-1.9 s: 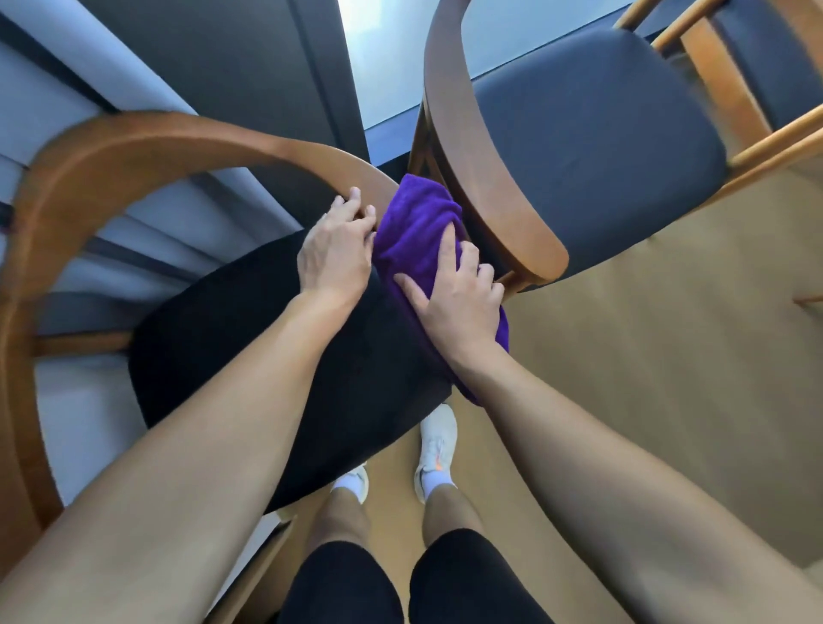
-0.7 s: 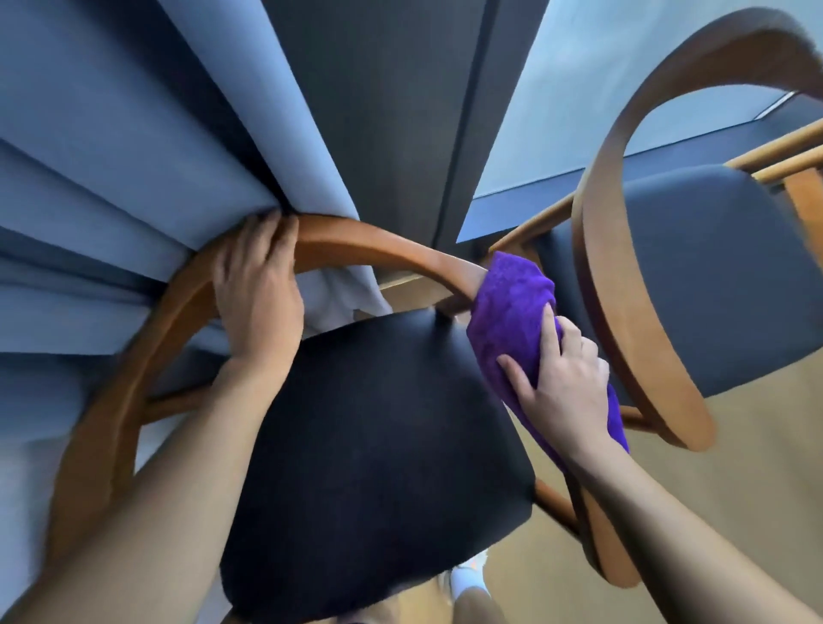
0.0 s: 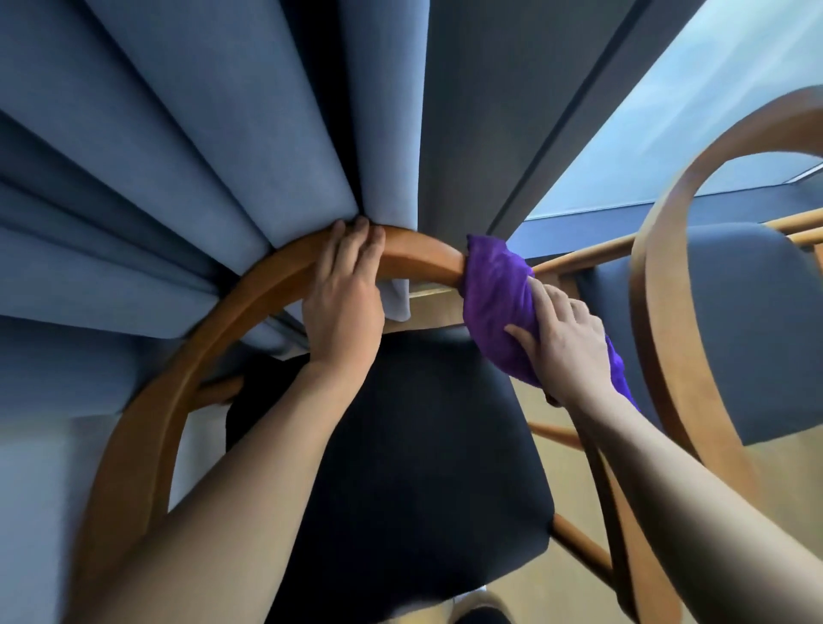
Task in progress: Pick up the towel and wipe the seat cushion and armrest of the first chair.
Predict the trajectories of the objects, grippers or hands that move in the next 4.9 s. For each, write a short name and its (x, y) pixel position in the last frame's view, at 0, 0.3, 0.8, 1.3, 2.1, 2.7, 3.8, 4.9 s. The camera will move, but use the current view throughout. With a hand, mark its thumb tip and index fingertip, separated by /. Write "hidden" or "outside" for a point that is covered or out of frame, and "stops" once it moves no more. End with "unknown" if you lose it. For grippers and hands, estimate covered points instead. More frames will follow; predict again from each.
purple towel: (512, 315) (523, 322) (448, 281) (471, 288) (419, 265) (335, 258) (308, 274) (164, 424)
left hand: (359, 274)/(371, 228) (319, 264)/(309, 240) (296, 274)/(287, 247) (291, 270)/(281, 248) (294, 275)/(286, 253) (232, 332)/(228, 300) (179, 402)/(174, 375) (158, 542)/(128, 534)
right hand: (511, 321)/(534, 283) (518, 326)/(549, 293) (445, 279)/(461, 240) (455, 283)/(483, 254) (419, 280)/(434, 224) (329, 288)/(322, 217) (310, 293)/(297, 224) (181, 489)/(105, 441)

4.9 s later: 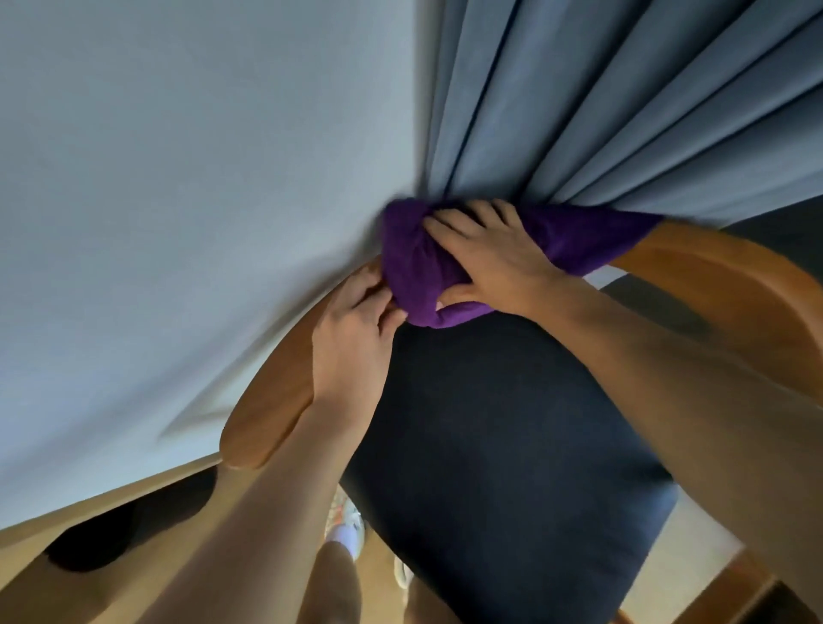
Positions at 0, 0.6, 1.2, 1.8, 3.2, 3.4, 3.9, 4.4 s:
purple towel: (476, 255) (430, 277) (398, 283) (297, 355) (303, 360) (304, 352) (286, 401) (283, 393)
left hand: (395, 320)/(387, 294) (329, 377)/(305, 349) (314, 393)/(290, 363) (198, 452)/(205, 427) (345, 371)/(288, 326) (359, 348)/(310, 301) (293, 429)/(249, 383) (283, 416)/(261, 375)
right hand: (436, 306)/(431, 223) (383, 337)/(391, 244) (375, 292)/(386, 248) (281, 408)/(283, 365) (406, 309)/(399, 235) (394, 315)/(391, 230) (401, 316)/(393, 234) (375, 392)/(355, 347)

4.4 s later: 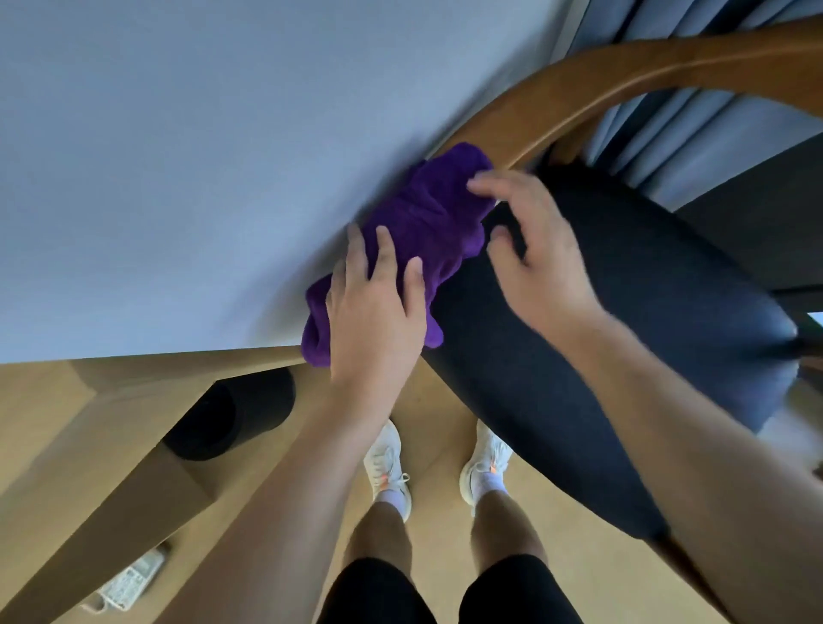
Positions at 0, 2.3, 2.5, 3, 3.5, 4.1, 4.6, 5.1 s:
purple towel: (405, 244) (434, 224) (424, 248) (434, 193) (457, 203) (474, 192) (461, 190) (452, 203)
left hand: (411, 262)/(379, 231) (414, 235)/(398, 188) (434, 263)/(403, 212) (453, 314)/(404, 240) (460, 236)/(404, 195) (469, 208)/(420, 171) (475, 243)/(450, 199) (480, 267)/(465, 268)

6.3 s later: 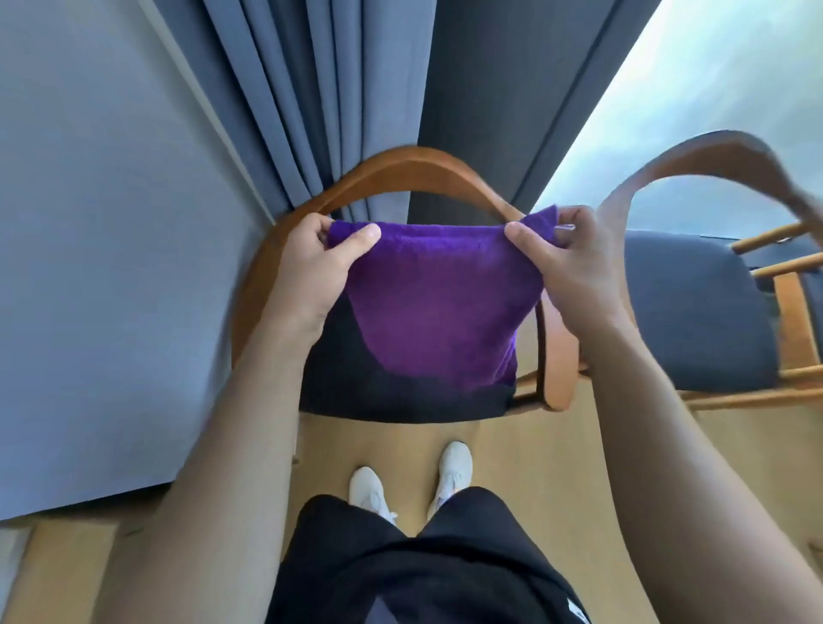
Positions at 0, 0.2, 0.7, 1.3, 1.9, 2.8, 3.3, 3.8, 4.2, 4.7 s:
purple towel: (440, 299) (457, 256) (462, 189) (476, 260) (470, 281) (461, 307) (503, 296) (540, 265) (601, 285) (567, 347)
left hand: (377, 223)/(359, 232) (373, 156)/(339, 161) (316, 112)/(322, 83) (390, 213)/(387, 198) (381, 215)/(310, 198) (389, 274)/(368, 266) (506, 260)/(497, 292) (546, 237)/(517, 234) (601, 269)/(604, 249) (559, 252)/(560, 238)
right hand: (510, 220)/(538, 216) (575, 154)/(621, 133) (612, 155)/(623, 125) (582, 202)/(575, 215) (568, 228)/(569, 234) (529, 279)/(530, 268) (506, 244)/(497, 265) (537, 283)/(525, 271) (606, 279)/(630, 247) (536, 356)/(573, 335)

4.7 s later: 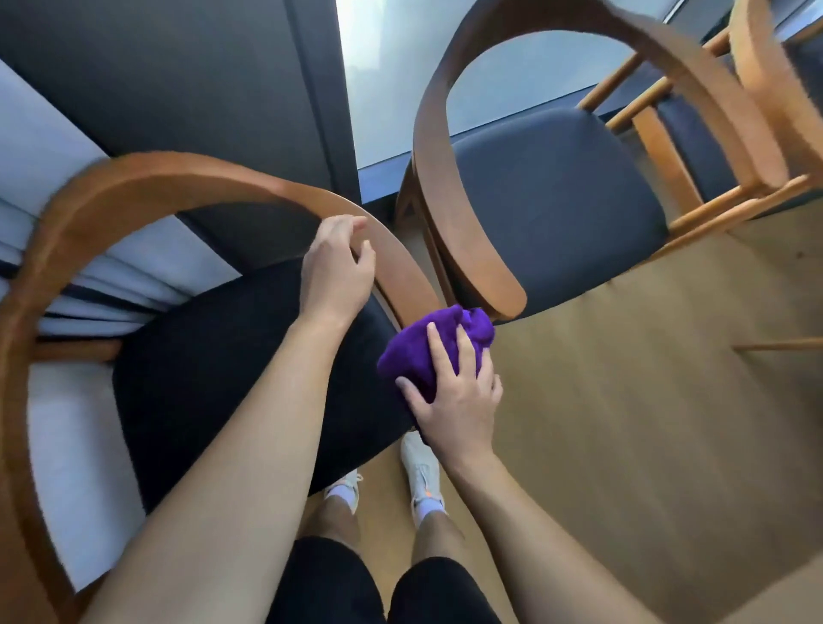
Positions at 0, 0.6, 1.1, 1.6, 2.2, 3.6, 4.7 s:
purple towel: (435, 347) (382, 250) (430, 330) (458, 395) (445, 393) (304, 309) (196, 329)
left hand: (365, 237)/(361, 214) (335, 223)/(335, 214) (377, 262)/(338, 227) (438, 344)/(429, 313) (391, 356)/(405, 357) (262, 412)/(233, 391) (214, 463)/(194, 453)
right hand: (404, 377)/(437, 327) (348, 269)/(364, 215) (397, 343)/(425, 297) (430, 419)/(457, 383) (432, 417)/(427, 393) (292, 309)/(296, 282) (184, 337)/(168, 310)

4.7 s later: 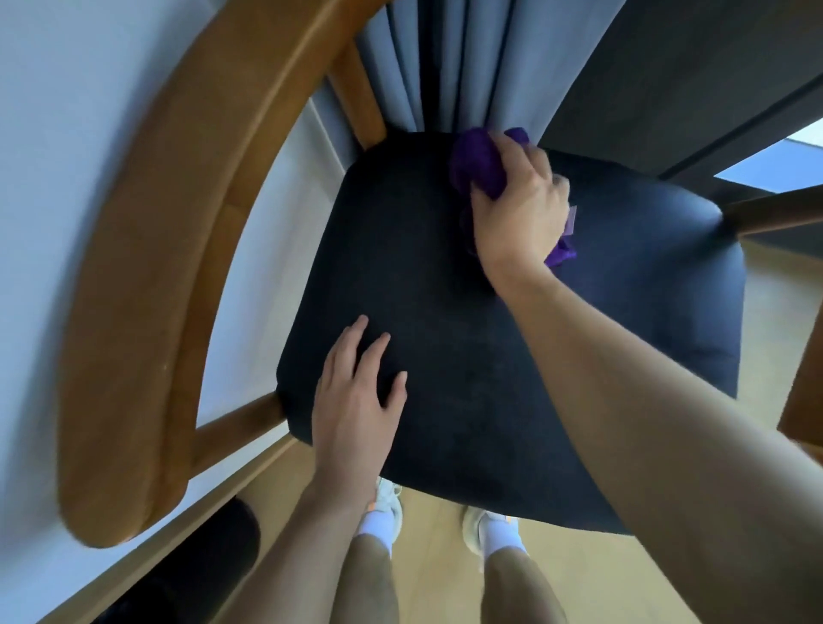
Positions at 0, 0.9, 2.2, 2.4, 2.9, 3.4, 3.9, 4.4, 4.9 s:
purple towel: (502, 187) (516, 430) outside (718, 623) outside (784, 579) (764, 547) (786, 588) (709, 605)
left hand: (398, 376)/(381, 341) (426, 422)/(427, 386) (548, 491)/(547, 448) outside/(735, 594) outside (748, 583)/(809, 590) (600, 498)/(620, 449) (613, 510)/(637, 453) (694, 593)/(663, 549)
right hand: (480, 186)/(495, 133) (507, 446)/(496, 398) outside/(771, 615) outside/(776, 608) outside (726, 577)/(794, 564) (770, 567)/(804, 564) (792, 610)/outside (728, 597)/(794, 603)

